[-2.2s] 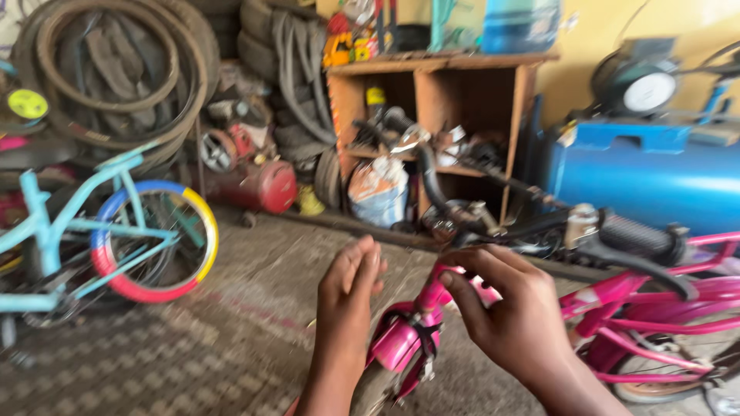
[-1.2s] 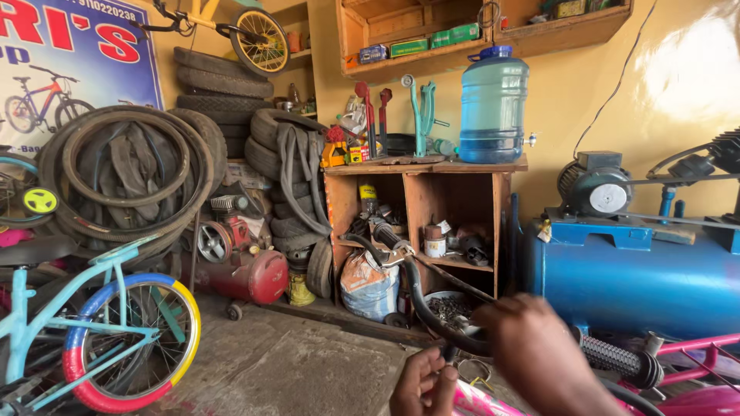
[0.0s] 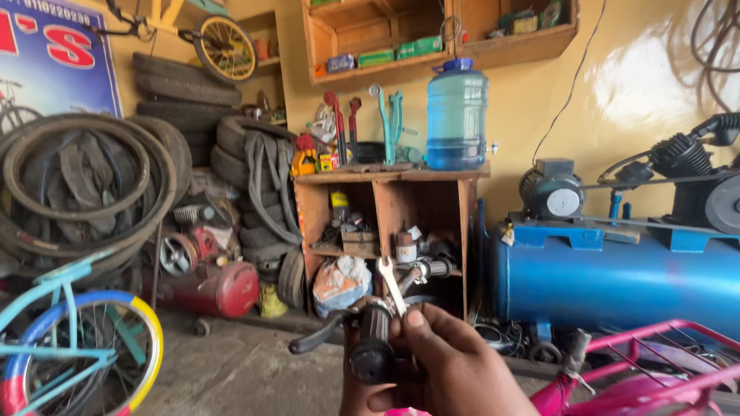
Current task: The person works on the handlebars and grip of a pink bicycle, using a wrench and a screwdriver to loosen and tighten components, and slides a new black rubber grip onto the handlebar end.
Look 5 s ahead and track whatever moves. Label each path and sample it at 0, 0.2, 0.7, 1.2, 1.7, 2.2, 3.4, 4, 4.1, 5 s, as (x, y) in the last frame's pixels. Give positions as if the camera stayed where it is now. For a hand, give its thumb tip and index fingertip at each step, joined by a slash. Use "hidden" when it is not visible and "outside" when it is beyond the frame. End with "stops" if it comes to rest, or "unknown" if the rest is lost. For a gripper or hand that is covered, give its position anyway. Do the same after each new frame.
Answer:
pink bicycle: (387, 335) (367, 351) outside (340, 395) (294, 411) outside outside stops
silver open-end wrench: (393, 289) (394, 287) (423, 318) (430, 325) (430, 336) (390, 338) hidden (350, 292) (337, 294) (361, 328)
left hand: (395, 324)/(390, 315) (380, 339)/(376, 328) (312, 376)/(278, 369) (363, 307)/(362, 305) (313, 321)/(337, 303) (291, 325)/(313, 316) stops
right hand: (415, 310)/(393, 321) (414, 316)/(381, 324) (435, 336)/(419, 334) (438, 335)/(432, 341) (438, 348)/(437, 344) (399, 341)/(400, 338) (338, 328)/(328, 311) (354, 299)/(346, 261) (342, 299)/(331, 267) (377, 318)/(379, 336)

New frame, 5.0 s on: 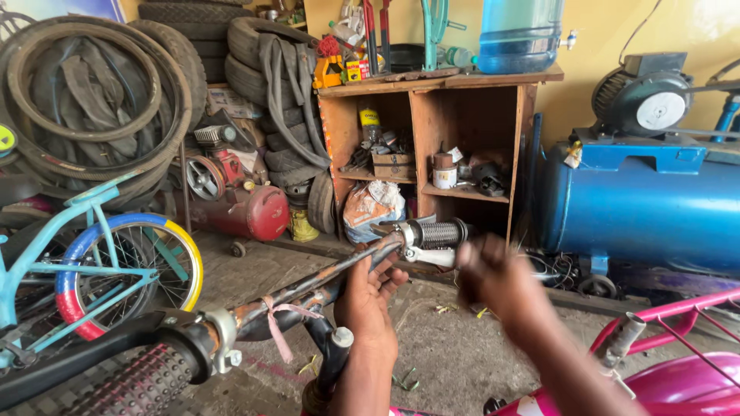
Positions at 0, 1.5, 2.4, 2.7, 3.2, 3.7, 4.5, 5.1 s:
right hand: (457, 246)/(459, 267) (435, 238)/(417, 221) (439, 255)/(421, 224) (428, 243)/(426, 225) (446, 257)/(452, 260) (416, 246)/(403, 222) (454, 246)/(457, 236) (427, 244)/(418, 224)

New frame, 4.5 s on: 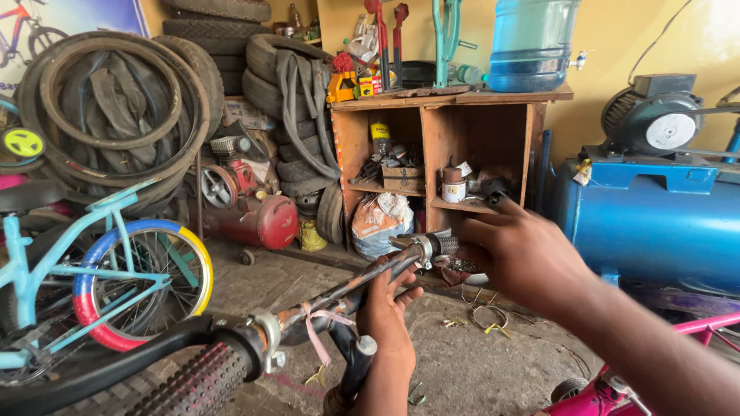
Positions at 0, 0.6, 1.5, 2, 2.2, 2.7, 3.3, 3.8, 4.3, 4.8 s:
pink bicycle: (355, 372) (348, 375) (355, 370) (358, 369) (356, 371) (356, 371) (344, 339) (356, 392) (347, 387) (343, 398)
silver open-end wrench: hidden hidden hidden hidden hidden hidden (466, 256) (379, 262) (359, 238) (358, 239)
left hand: (382, 268)/(396, 259) (377, 267)/(394, 259) (386, 263)/(400, 253) (388, 263)/(400, 254) (388, 264)/(402, 255) (387, 263)/(403, 254) (374, 367)/(379, 353) (256, 235)/(257, 247) (277, 247)/(267, 263) (245, 241)/(250, 247)
right hand: (467, 257)/(470, 247) (441, 254)/(433, 234) (448, 262)/(435, 231) (440, 247)/(435, 231) (438, 251)/(429, 231) (449, 247)/(459, 238) (470, 265)/(477, 271) (389, 287)/(383, 281) (366, 246)/(373, 248) (368, 251)/(377, 248)

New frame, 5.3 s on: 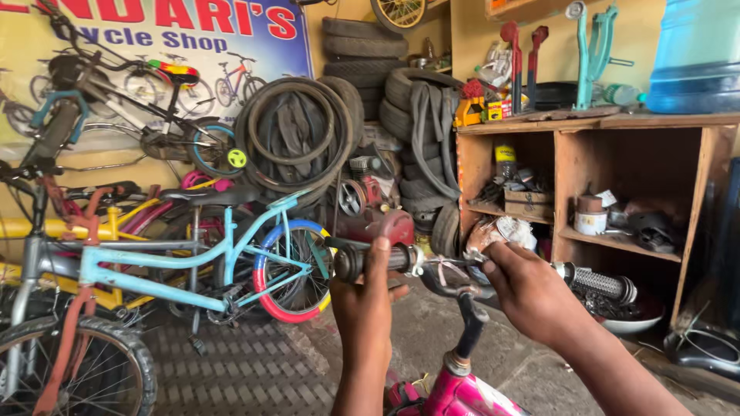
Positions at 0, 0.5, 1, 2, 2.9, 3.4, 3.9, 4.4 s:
pink bicycle: (453, 381) (445, 384) (440, 370) (444, 374) (427, 391) (450, 378) stops
silver open-end wrench: (480, 259) (461, 256) (434, 267) (431, 268) (433, 293) (435, 270) (438, 246) (456, 285)
left hand: (382, 245)/(379, 240) (366, 246)/(372, 255) (367, 239)/(387, 259) (385, 237)/(382, 240) (387, 242)/(388, 240) (392, 242)/(397, 248) stops
right hand: (488, 268)/(492, 266) (473, 272)/(471, 265) (410, 289)/(416, 235) (448, 269)/(428, 257) (436, 340)/(437, 329) (390, 238)/(399, 234) (445, 205)/(450, 217) (484, 297)/(489, 296)

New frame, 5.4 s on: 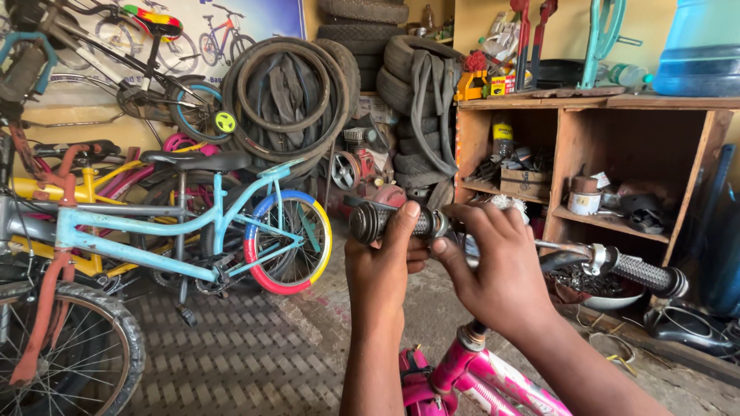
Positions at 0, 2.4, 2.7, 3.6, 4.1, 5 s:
pink bicycle: (462, 356) (446, 353) (494, 346) stops
silver open-end wrench: hidden (307, 343) (485, 249) (511, 190) (472, 188) (486, 239)
left hand: (411, 208)/(412, 215) (313, 347)/(308, 355) (472, 262)/(468, 257) (445, 176)/(436, 193) (442, 179)/(443, 196) (447, 180)/(442, 192)
right hand: (440, 244)/(452, 211) (443, 201)/(427, 139) (505, 194)/(490, 168) (531, 165)/(525, 166) (471, 172)/(465, 163) (504, 260)/(509, 259)

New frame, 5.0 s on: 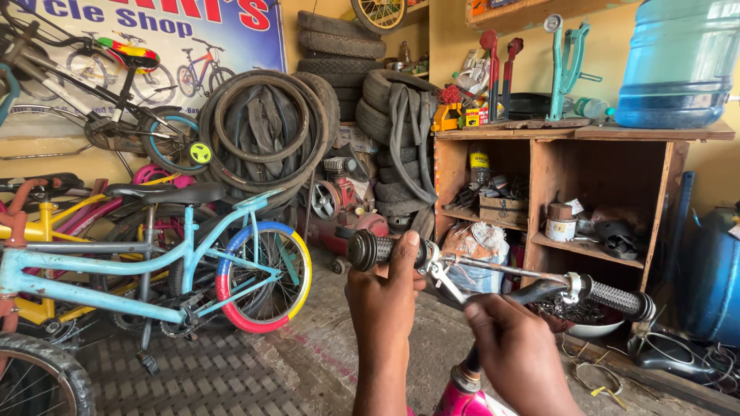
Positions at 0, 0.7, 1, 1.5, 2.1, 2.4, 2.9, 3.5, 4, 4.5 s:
pink bicycle: (460, 394) (479, 314) (456, 395) (465, 399) (459, 397) stops
silver open-end wrench: (451, 287) (431, 296) (436, 249) (470, 258) (470, 266) (470, 270) (469, 276) (459, 263) (449, 249) (474, 263)
left hand: (410, 236)/(408, 243) (413, 244)/(413, 248) (414, 247)/(412, 254) (416, 244)/(420, 255) (402, 239)/(415, 254) (412, 243)/(415, 252) (411, 244)/(418, 252) (411, 244)/(415, 254) (414, 246)/(417, 252) (408, 245)/(410, 246)
right hand: (468, 308)/(474, 305) (417, 355)/(413, 334) (431, 198)/(439, 209) (491, 222)/(489, 252) (420, 270)/(403, 260) (438, 230)/(428, 227) (505, 271)/(495, 294) (438, 261)/(410, 253) (465, 220)/(459, 217) (516, 252)/(503, 257)

